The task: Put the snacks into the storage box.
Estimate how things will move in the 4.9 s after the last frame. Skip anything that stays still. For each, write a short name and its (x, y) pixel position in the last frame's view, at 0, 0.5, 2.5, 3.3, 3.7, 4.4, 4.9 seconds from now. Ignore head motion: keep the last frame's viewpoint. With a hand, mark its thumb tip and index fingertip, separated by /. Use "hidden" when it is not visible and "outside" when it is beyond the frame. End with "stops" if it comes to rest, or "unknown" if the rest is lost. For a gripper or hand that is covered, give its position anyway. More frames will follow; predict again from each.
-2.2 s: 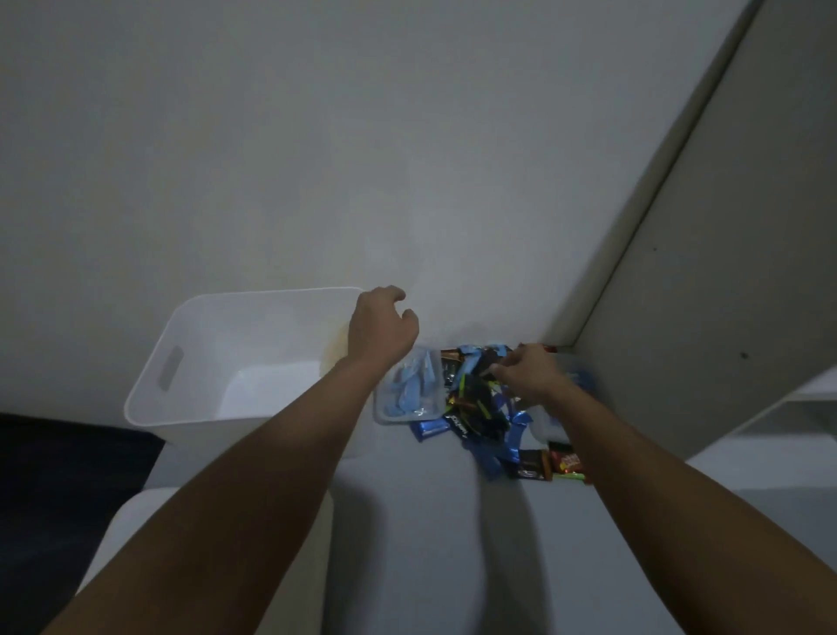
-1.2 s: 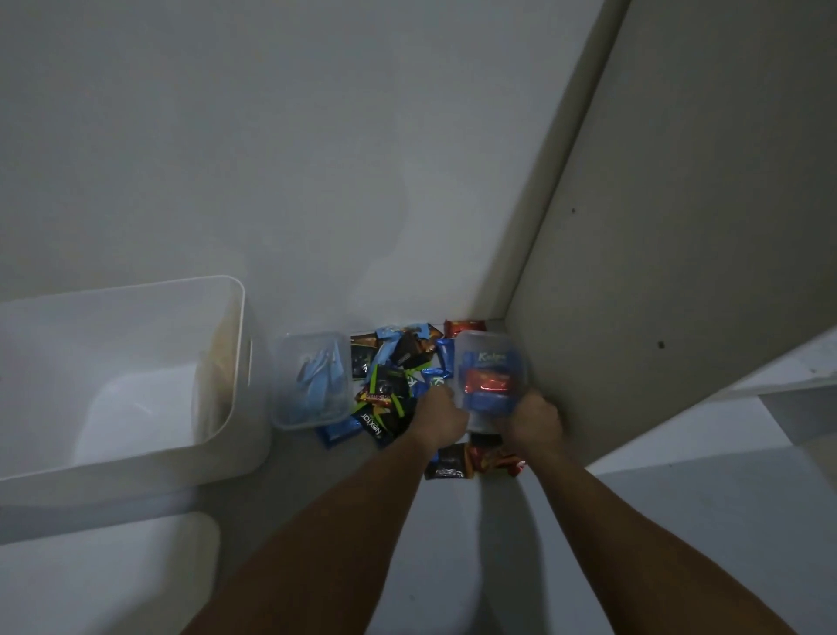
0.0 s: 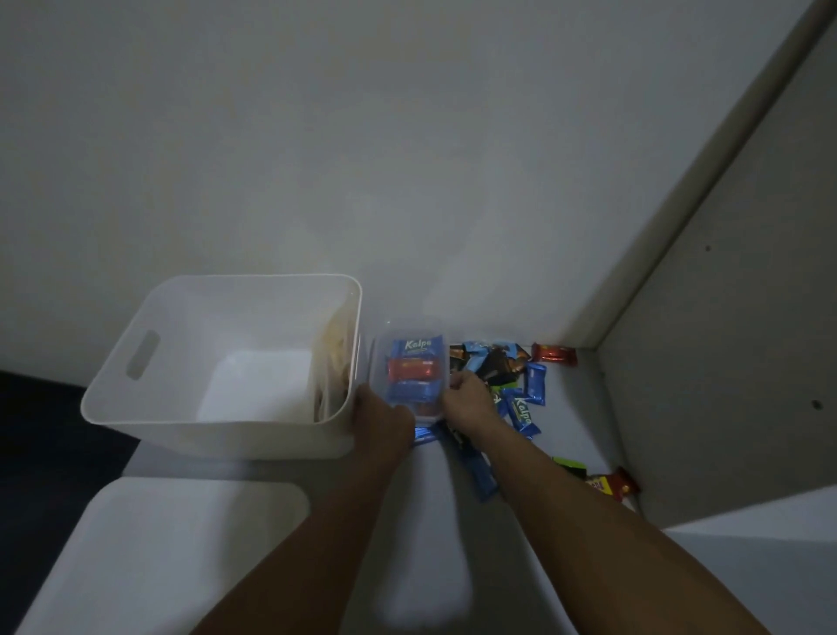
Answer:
clear tub with blue and red snacks: (412, 371) (429, 380) (229, 374) (201, 379) (211, 377) stops
clear tub with light blue snacks: (411, 399) (421, 414) (221, 402) (190, 405) hidden hidden hidden
bunch of black-green and blue snack packets: (448, 443) (448, 443) (448, 443) (448, 443) (448, 443) (448, 443) (455, 459)
bunch of brown and red snack packets: (599, 482) (599, 482) (599, 482) (599, 482) (599, 482) (599, 482) (560, 489)
left hand: (398, 411)/(380, 395) (407, 393)/(393, 405) (180, 380)/(188, 380) (126, 330)/(127, 307) (146, 324)/(134, 316) (435, 363)/(429, 339) (513, 525)/(488, 422)
right hand: (435, 392)/(441, 386) (456, 406)/(450, 400) (236, 402)/(241, 403) (225, 406)/(208, 405) (235, 376)/(234, 377) (503, 399)/(503, 386) (542, 492)/(581, 464)

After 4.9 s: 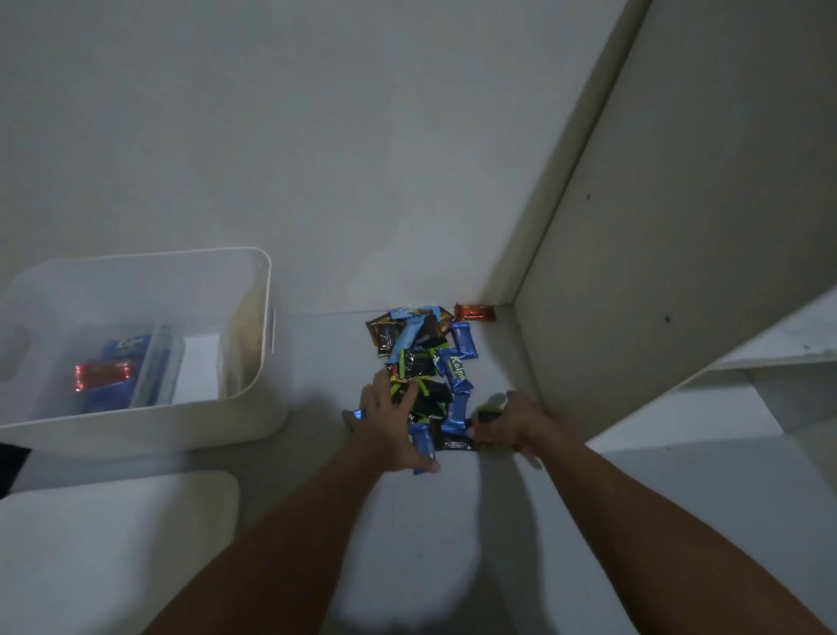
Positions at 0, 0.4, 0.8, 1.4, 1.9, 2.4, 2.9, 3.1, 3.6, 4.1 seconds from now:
bunch of black-green and blue snack packets: (386, 419) (389, 415) (399, 418) (402, 432) (404, 443) (404, 459) (393, 456) (385, 443) (309, 330) (127, 316)
bunch of brown and red snack packets: (481, 429) (483, 424) (467, 424) (468, 453) (467, 458) (462, 465) (463, 460) (464, 449) (373, 335) (219, 305)
left hand: (441, 469)/(414, 379) (444, 462)/(429, 388) (402, 431)/(397, 389) (391, 448)/(398, 419) (424, 446)/(401, 411) (397, 489)/(397, 468) (390, 458)/(385, 453) (385, 449)/(379, 447) (316, 337)/(313, 341) (128, 336)/(132, 327)
right hand: (465, 435)/(501, 406) (448, 457)/(467, 397) (474, 433)/(484, 409) (482, 448)/(475, 434) (441, 453)/(486, 403) (465, 460)/(463, 436) (449, 488)/(457, 446) (454, 458)/(456, 445) (369, 350)/(361, 335) (164, 320)/(163, 306)

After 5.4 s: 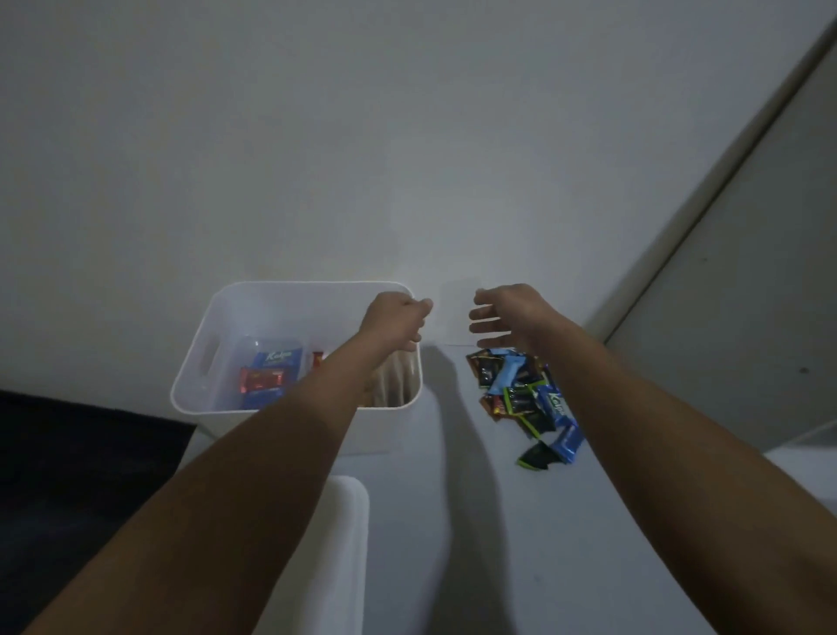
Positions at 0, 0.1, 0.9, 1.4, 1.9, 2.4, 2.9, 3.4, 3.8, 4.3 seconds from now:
bunch of light blue, black and red snack packets: (502, 386) (502, 386) (503, 386) (497, 411) (498, 409) (492, 396) (427, 309) (335, 339) (326, 362) (326, 362)
bunch of blue and green-edged black snack packets: (551, 437) (551, 437) (540, 432) (548, 434) (563, 437) (552, 407) (482, 308) (366, 309) (331, 385) (331, 385)
left hand: (427, 300)/(426, 316) (462, 306)/(458, 319) (512, 431)/(520, 379) (510, 444)/(510, 409) (500, 446)/(505, 403) (505, 408)/(509, 387) (440, 325)/(439, 311) (341, 348)/(336, 337) (290, 345)/(298, 348) (416, 317)/(411, 313)
right hand: (475, 297)/(472, 308) (507, 310)/(503, 321) (538, 457)/(551, 401) (554, 443)/(555, 428) (567, 452)/(560, 442) (559, 421)/(558, 411) (477, 331)/(484, 322) (347, 323)/(362, 318) (336, 334)/(352, 316) (465, 322)/(472, 315)

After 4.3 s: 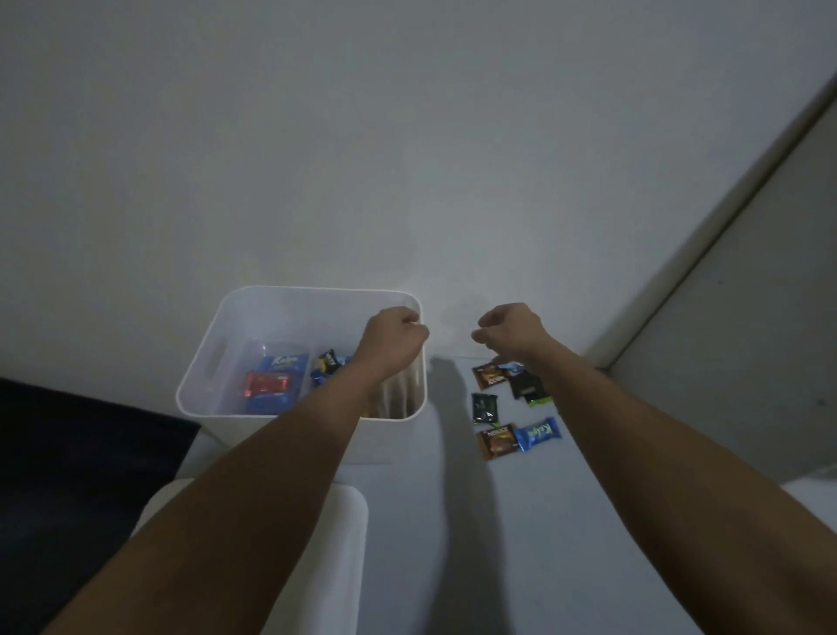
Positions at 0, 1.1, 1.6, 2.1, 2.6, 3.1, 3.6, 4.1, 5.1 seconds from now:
bunch of brown and orange snack packets: (488, 407) (494, 405) (495, 404) (499, 431) (491, 473) (477, 465) (463, 462) (461, 472) (372, 324)
bunch of dark brown, blue and red snack packets: (528, 385) (544, 386) (536, 394) (536, 437) (539, 474) (541, 476) (548, 473) (535, 479) (434, 327)
blue Kalpa wafer packet: (538, 433) (538, 433) (538, 433) (538, 433) (530, 524) (515, 500) stops
light blue and brown snack packet pair: (519, 366) (519, 366) (519, 366) (523, 409) (514, 441) (511, 449) stops
left hand: (425, 328)/(420, 323) (507, 459)/(503, 378) (508, 439)/(508, 370) (507, 448)/(507, 397) (534, 496)/(497, 427) (520, 513)/(495, 439) (466, 491)/(465, 446) (461, 494)/(462, 469) (379, 344)/(371, 316)
right hand: (474, 335)/(482, 328) (539, 401)/(562, 367) (525, 392)/(547, 369) (545, 443)/(540, 408) (536, 473)/(537, 429) (554, 489)/(547, 441) (579, 485)/(570, 464) (537, 511)/(545, 455) (427, 332)/(435, 319)

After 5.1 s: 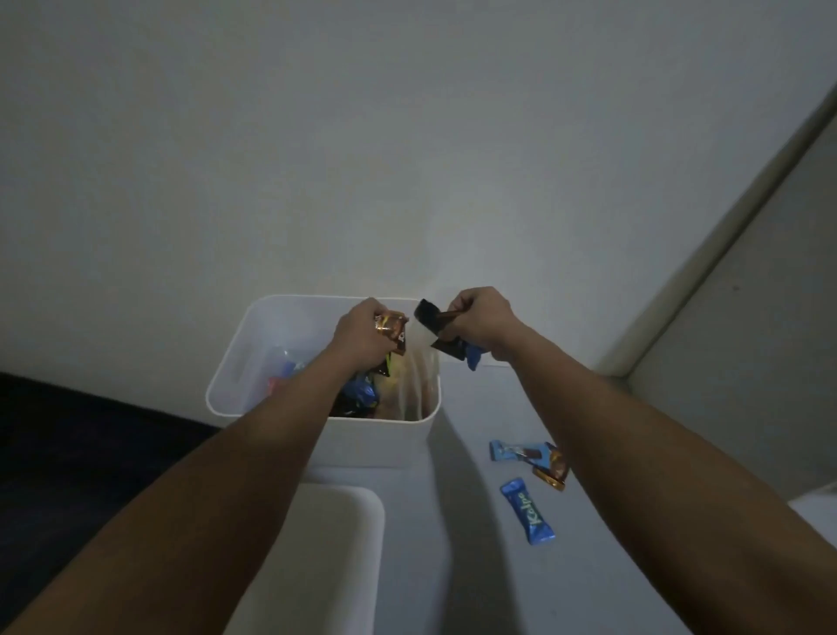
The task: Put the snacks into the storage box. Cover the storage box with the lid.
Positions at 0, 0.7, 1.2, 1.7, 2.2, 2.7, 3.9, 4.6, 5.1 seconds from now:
white storage box lid: (281, 570) (281, 570) (281, 570) (281, 570) (281, 570) (281, 570) (281, 570) (281, 570) (264, 581)
bunch of brown and orange snack packets: (390, 329) (354, 390) (354, 390) (354, 390) (354, 390) (354, 390) hidden hidden hidden
bunch of dark brown, blue and red snack packets: (449, 333) (380, 400) (380, 400) (380, 400) (380, 400) (380, 400) hidden hidden hidden
blue Kalpa wafer packet: (527, 511) (527, 511) (527, 511) (529, 507) (508, 487) (508, 395) (331, 388) stops
light blue and brown snack packet pair: (531, 458) (531, 458) (531, 458) (521, 455) (523, 458) (540, 376) (359, 391) stops
left hand: (395, 347)/(388, 321) (360, 354)/(352, 333) (513, 403)/(507, 386) (552, 513)/(506, 484) (518, 502)/(497, 476) (517, 416)/(497, 390) (329, 349)/(315, 342) (232, 479)/(211, 503) (174, 569)/(145, 556)
right hand: (442, 336)/(450, 323) (425, 333)/(424, 321) (537, 391)/(541, 390) (544, 466)/(542, 435) (546, 464)/(536, 456) (566, 395)/(553, 385) (385, 342)/(391, 339) (349, 495)/(360, 495) (340, 567)/(344, 567)

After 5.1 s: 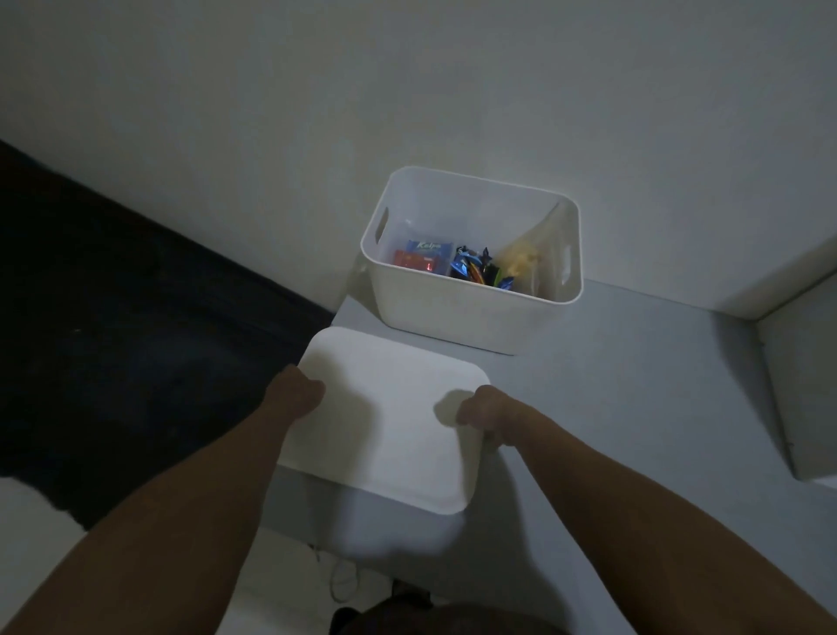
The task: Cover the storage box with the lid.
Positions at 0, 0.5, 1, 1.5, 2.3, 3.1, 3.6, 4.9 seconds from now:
white storage box lid: (383, 416) (374, 395) (385, 276) (474, 209) (481, 225) stops
left hand: (318, 387)/(291, 374) (279, 332)/(262, 364) (263, 212)/(249, 247) (381, 175)/(368, 197) (382, 211)/(389, 207) (434, 223)/(399, 202) (445, 224)/(395, 202) (409, 210)/(400, 229)
right hand: (461, 416)/(468, 414) (464, 392)/(462, 388) (487, 269)/(498, 268) (594, 218)/(585, 215) (587, 240)/(588, 231) (539, 245)/(554, 259) (522, 244)/(561, 234) (524, 236)/(536, 250)

